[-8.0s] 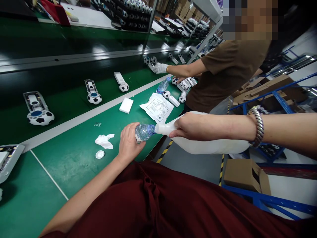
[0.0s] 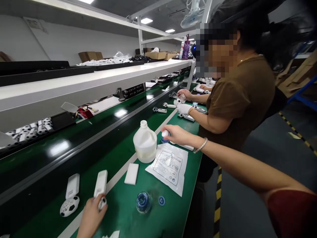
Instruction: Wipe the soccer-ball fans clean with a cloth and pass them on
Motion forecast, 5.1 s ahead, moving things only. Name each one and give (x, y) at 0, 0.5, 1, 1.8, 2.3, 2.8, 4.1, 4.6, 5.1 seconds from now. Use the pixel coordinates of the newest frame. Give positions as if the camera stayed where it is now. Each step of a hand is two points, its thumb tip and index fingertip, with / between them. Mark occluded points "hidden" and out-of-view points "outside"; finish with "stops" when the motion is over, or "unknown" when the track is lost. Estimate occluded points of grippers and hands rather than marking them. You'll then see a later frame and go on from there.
white jug cap: (165, 134) (148, 121) (145, 124) (144, 129) (145, 130) (144, 128) stops
blue bottle cap: (161, 200) (161, 200) (161, 200) (161, 200) (161, 200) (161, 200) (167, 193) (161, 188) (145, 197)
white soccer-ball fan: (101, 190) hidden hidden (121, 219) stops
white soccer-ball fan: (71, 196) (71, 196) (71, 196) (71, 196) (71, 196) (71, 196) (96, 190) (84, 231) outside
left hand: (105, 205)/(105, 198) (121, 195)/(116, 178) (153, 132)/(148, 124) (149, 135)/(146, 126) (149, 135)/(146, 126) (150, 138)/(145, 126) (100, 206)/(100, 191) unknown
right hand: (164, 138)/(161, 133) (150, 126)/(146, 120) (147, 125)/(142, 125) (137, 123)/(144, 125) (142, 128)/(144, 124) (141, 127)/(146, 122) (164, 195)/(163, 190) (161, 198)/(157, 186) (147, 207)/(142, 195)

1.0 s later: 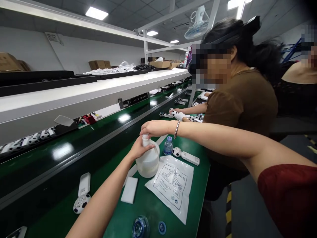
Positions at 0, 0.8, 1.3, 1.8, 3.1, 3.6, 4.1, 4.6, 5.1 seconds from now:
blue bottle cap: (162, 227) (162, 227) (162, 227) (162, 227) (167, 216) (160, 213) (141, 223) (137, 228) (138, 229)
white soccer-ball fan: (83, 194) (83, 194) (83, 194) (83, 194) (88, 206) outside outside outside outside
left hand: (154, 144)/(149, 135) (150, 146)/(147, 137) (150, 147)/(147, 136) (151, 151)/(146, 136) (91, 227)/(93, 208) unknown
right hand: (148, 137)/(142, 136) (137, 134)/(145, 135) (142, 139)/(145, 135) (141, 139)/(146, 133) (165, 219)/(163, 213) (160, 227)/(156, 209) outside/(138, 222) (141, 237)/(133, 227) outside/(135, 223)

